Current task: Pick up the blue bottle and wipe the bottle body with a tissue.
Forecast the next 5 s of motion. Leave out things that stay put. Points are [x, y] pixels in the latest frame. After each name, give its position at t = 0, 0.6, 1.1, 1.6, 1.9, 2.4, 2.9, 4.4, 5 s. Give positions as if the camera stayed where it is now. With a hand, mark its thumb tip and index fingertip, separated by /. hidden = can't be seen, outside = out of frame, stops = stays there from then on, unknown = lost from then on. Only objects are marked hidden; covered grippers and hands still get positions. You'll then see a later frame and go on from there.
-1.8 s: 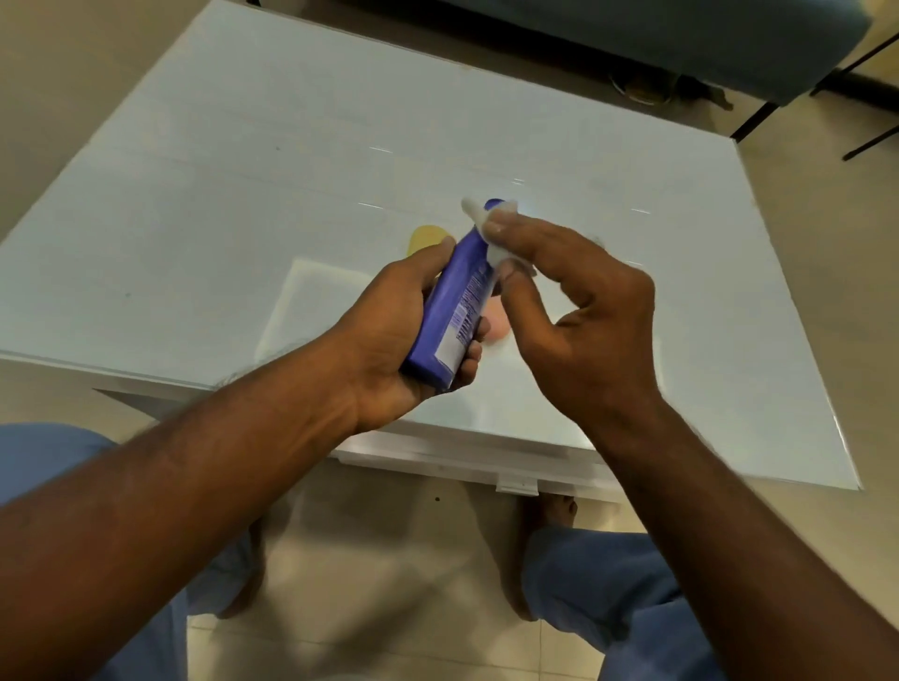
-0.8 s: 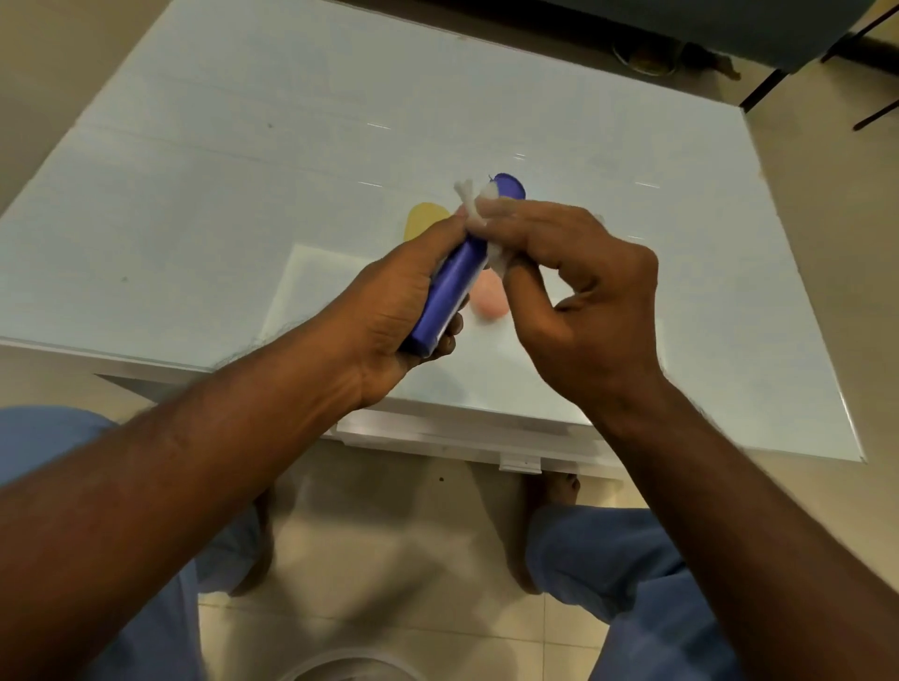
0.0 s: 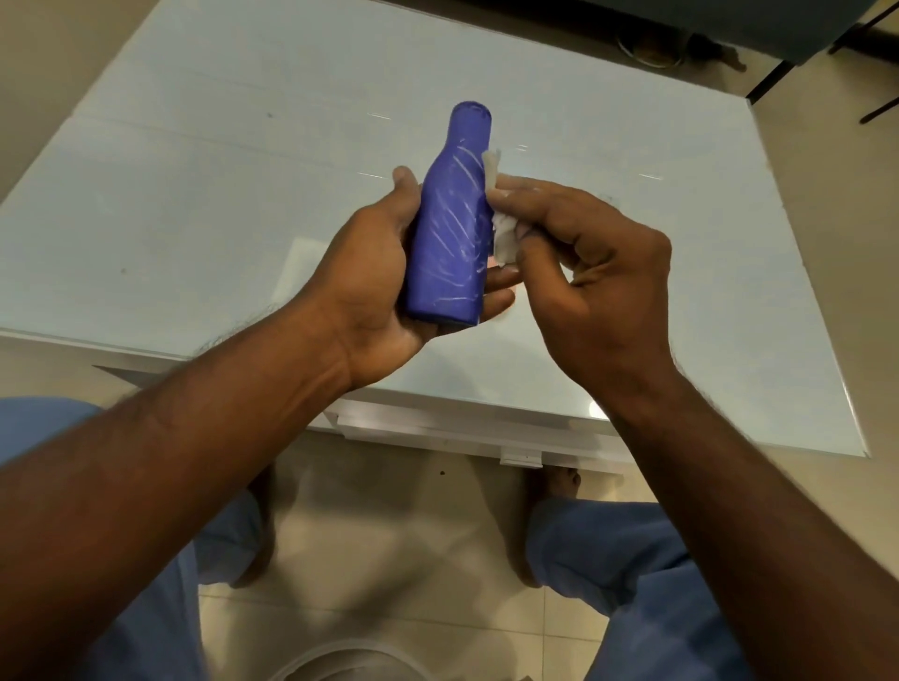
blue plastic bottle: [454, 225] [432, 222] [429, 229] [460, 269] [444, 214] [482, 285] [470, 252] [416, 212] [424, 226]
crumpled white tissue: [501, 222] [406, 264] [398, 295] [476, 177] [481, 187] [490, 203] [564, 193] [447, 306] [417, 323]
left hand: [412, 184]/[470, 206] [396, 182]/[464, 217] [407, 194]/[469, 216] [454, 211]/[495, 228] [410, 183]/[486, 230] [475, 214]/[520, 255] [442, 200]/[503, 237] [379, 158]/[436, 198] [388, 174]/[450, 200]
right hand: [530, 223]/[514, 187] [460, 303]/[421, 292] [479, 303]/[431, 308] [508, 248]/[492, 178] [433, 319]/[409, 257] [529, 221]/[516, 169] [572, 186]/[556, 175] [450, 305]/[473, 296] [426, 331]/[444, 317]

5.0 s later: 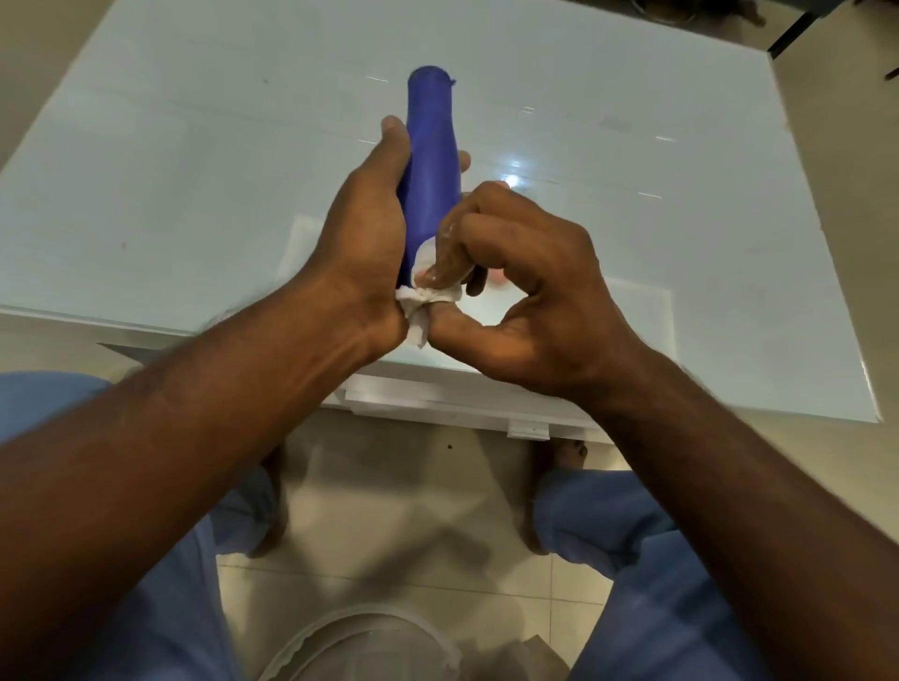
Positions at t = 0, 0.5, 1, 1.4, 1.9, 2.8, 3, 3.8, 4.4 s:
blue plastic bottle: [430, 190] [471, 264] [479, 239] [460, 214] [408, 172] [380, 183] [380, 189] [383, 189] [405, 185]
crumpled white tissue: [424, 291] [475, 215] [502, 178] [460, 213] [463, 249] [417, 262] [404, 258] [435, 259] [422, 291]
left hand: [392, 133]/[456, 161] [401, 145]/[516, 247] [440, 146]/[509, 208] [436, 148]/[475, 182] [376, 122]/[443, 149] [354, 134]/[417, 152] [349, 147]/[417, 169] [347, 138]/[414, 164] [374, 148]/[426, 170]
right hand: [434, 299]/[452, 284] [501, 219]/[492, 208] [526, 179]/[531, 166] [488, 208]/[491, 202] [470, 240]/[469, 241] [436, 262]/[447, 251] [428, 260]/[442, 256] [451, 259]/[473, 250] [426, 289]/[447, 285]

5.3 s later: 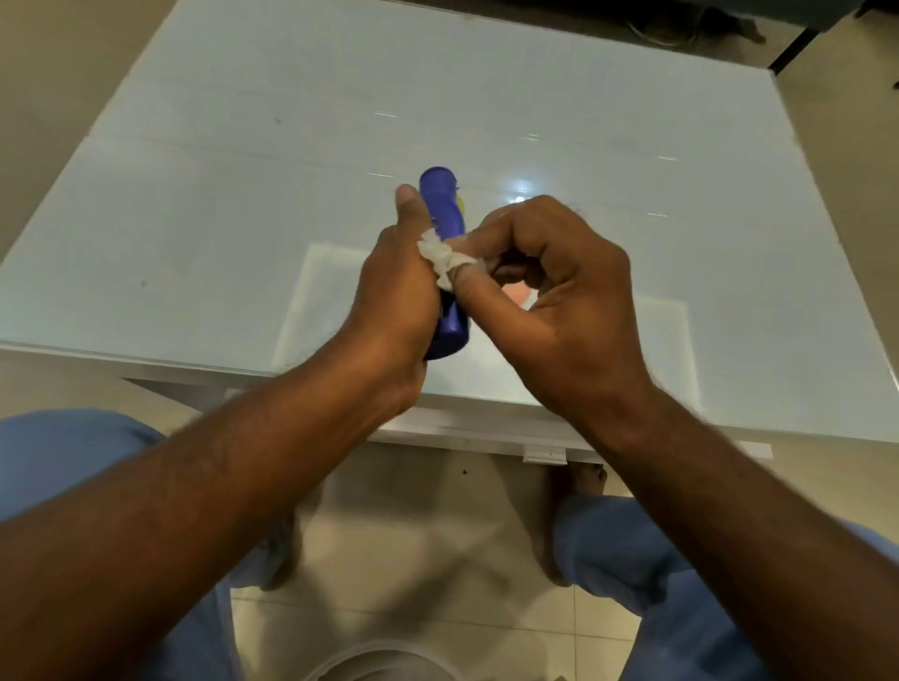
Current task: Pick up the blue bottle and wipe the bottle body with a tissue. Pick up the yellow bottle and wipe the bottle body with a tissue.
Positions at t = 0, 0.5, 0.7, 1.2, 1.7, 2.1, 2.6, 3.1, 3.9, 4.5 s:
blue plastic bottle: [447, 267] [498, 269] [453, 230] [464, 265] [518, 297] [402, 213] [388, 264] [383, 233] [366, 234] [366, 234]
yellow bottle with white cap: [461, 208] [461, 208] [461, 208] [461, 208] [461, 208] [461, 208] [461, 208] [461, 208] [453, 225] [464, 239]
crumpled white tissue: [444, 258] [518, 209] [449, 268] [473, 235] [543, 183] [415, 387] [523, 244] [516, 241] [511, 249] [504, 250]
left hand: [412, 192]/[461, 232] [491, 217]/[512, 254] [434, 175]/[463, 213] [436, 179]/[474, 219] [504, 202]/[515, 236] [366, 127]/[393, 164] [380, 261]/[368, 200] [393, 365]/[388, 232] [455, 327]/[453, 258] [465, 320]/[471, 259]
right hand: [464, 264]/[471, 262] [532, 209]/[533, 205] [469, 276]/[479, 275] [494, 236]/[495, 236] [548, 193]/[546, 203] [430, 357]/[437, 362] [536, 232]/[535, 249] [533, 235]/[529, 240] [524, 233]/[522, 238] [524, 234]/[519, 238]

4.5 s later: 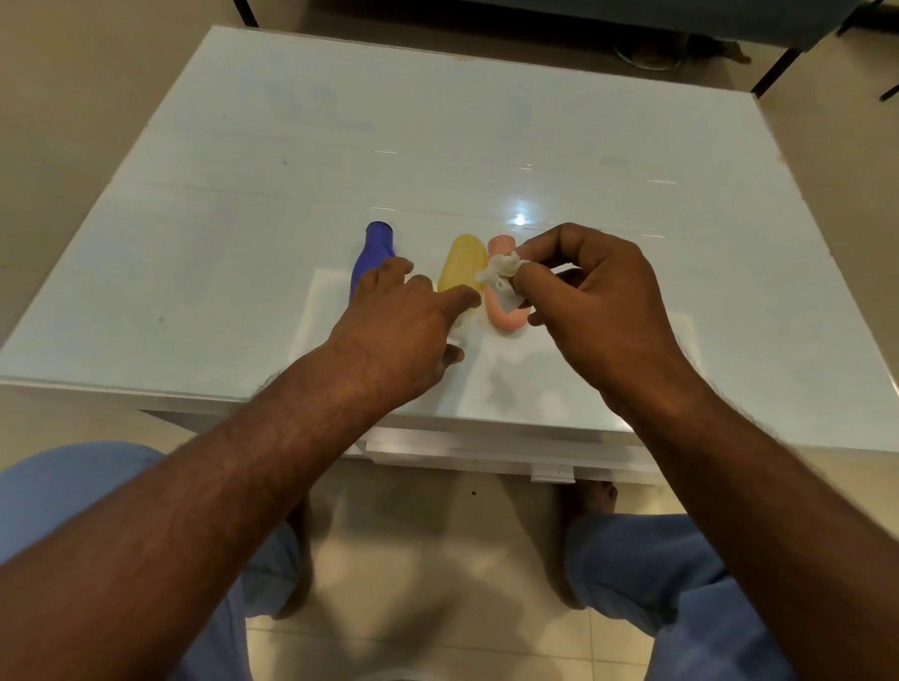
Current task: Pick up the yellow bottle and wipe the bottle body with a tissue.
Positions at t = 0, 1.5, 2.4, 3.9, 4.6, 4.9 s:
yellow bottle with white cap: [461, 274] [457, 293] [465, 327] [472, 316] [409, 308] [418, 308]
crumpled white tissue: [500, 278] [489, 246] [478, 272] [500, 266] [440, 270] [455, 266]
left hand: [466, 344]/[471, 286] [430, 190]/[473, 229] [469, 212]/[500, 246] [445, 206]/[479, 244] [391, 192]/[441, 234] [400, 201]/[431, 236]
right hand: [518, 263]/[514, 267] [508, 250]/[508, 214] [498, 273]/[490, 260] [513, 269]/[500, 254] [443, 292]/[441, 268] [466, 281]/[463, 243]

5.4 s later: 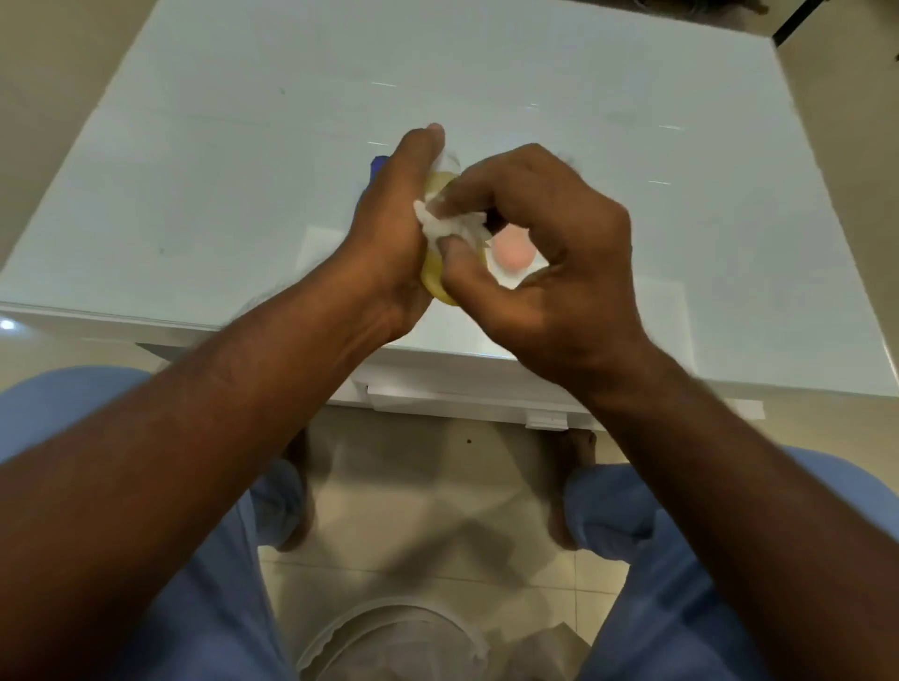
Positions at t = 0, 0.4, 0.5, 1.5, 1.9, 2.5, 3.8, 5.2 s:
yellow bottle with white cap: [447, 232] [458, 241] [466, 257] [448, 246] [436, 218] [470, 246] [488, 235] [475, 248]
crumpled white tissue: [452, 226] [473, 274] [486, 228] [459, 240] [441, 255] [499, 192] [520, 176] [504, 202]
left hand: [439, 148]/[465, 194] [460, 155]/[463, 197] [478, 153]/[457, 179] [458, 151]/[487, 200] [447, 131]/[503, 182] [490, 145]/[525, 196] [485, 150]/[531, 195] [474, 157]/[519, 184]
right hand: [466, 231]/[460, 207] [484, 274]/[472, 262] [505, 241]/[491, 220] [487, 252]/[470, 237] [469, 261]/[453, 250] [524, 220]/[509, 193] [538, 184]/[533, 169] [508, 206]/[510, 209]

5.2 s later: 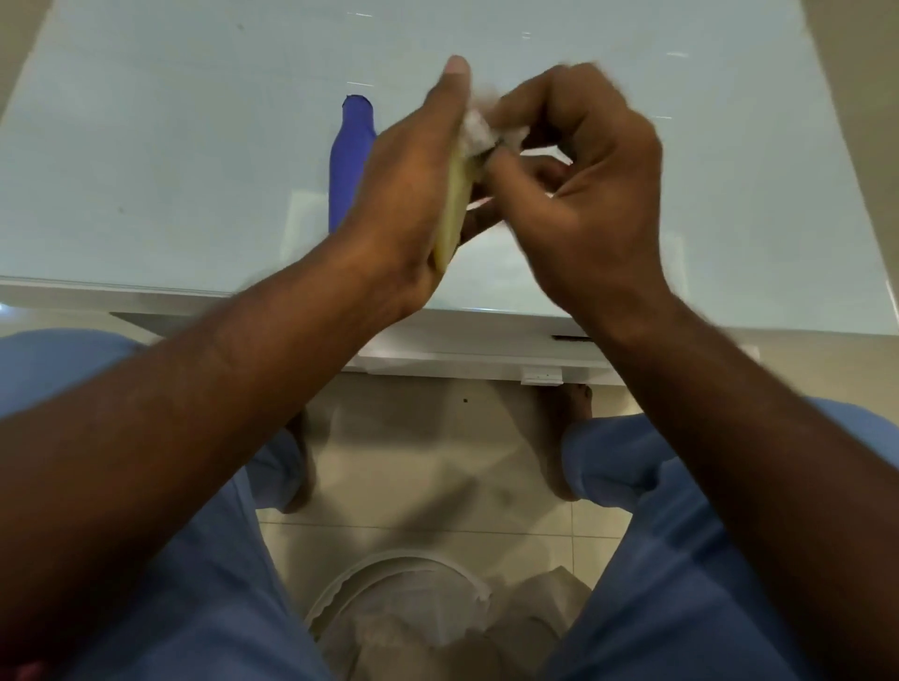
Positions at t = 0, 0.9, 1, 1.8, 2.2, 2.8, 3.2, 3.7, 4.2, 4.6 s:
yellow bottle with white cap: [457, 190] [465, 181] [467, 181] [470, 171] [433, 156] [435, 161] [439, 172] [442, 171] [464, 192] [433, 161]
crumpled white tissue: [485, 132] [507, 111] [506, 109] [495, 111] [467, 195] [441, 209] [426, 249] [433, 244] [494, 122] [431, 267]
left hand: [449, 81]/[502, 115] [485, 85]/[502, 101] [490, 80]/[505, 102] [442, 59]/[498, 104] [392, 46]/[456, 77] [420, 46]/[468, 84] [425, 64]/[453, 104] [425, 67]/[456, 102] [485, 45]/[440, 106] [407, 46]/[457, 80]
right hand: [489, 137]/[491, 140] [512, 108]/[515, 111] [513, 107]/[515, 113] [525, 127]/[507, 109] [473, 201]/[468, 193] [457, 206]/[477, 207] [442, 252]/[454, 249] [443, 245]/[460, 245] [521, 136]/[528, 135] [433, 263]/[463, 260]

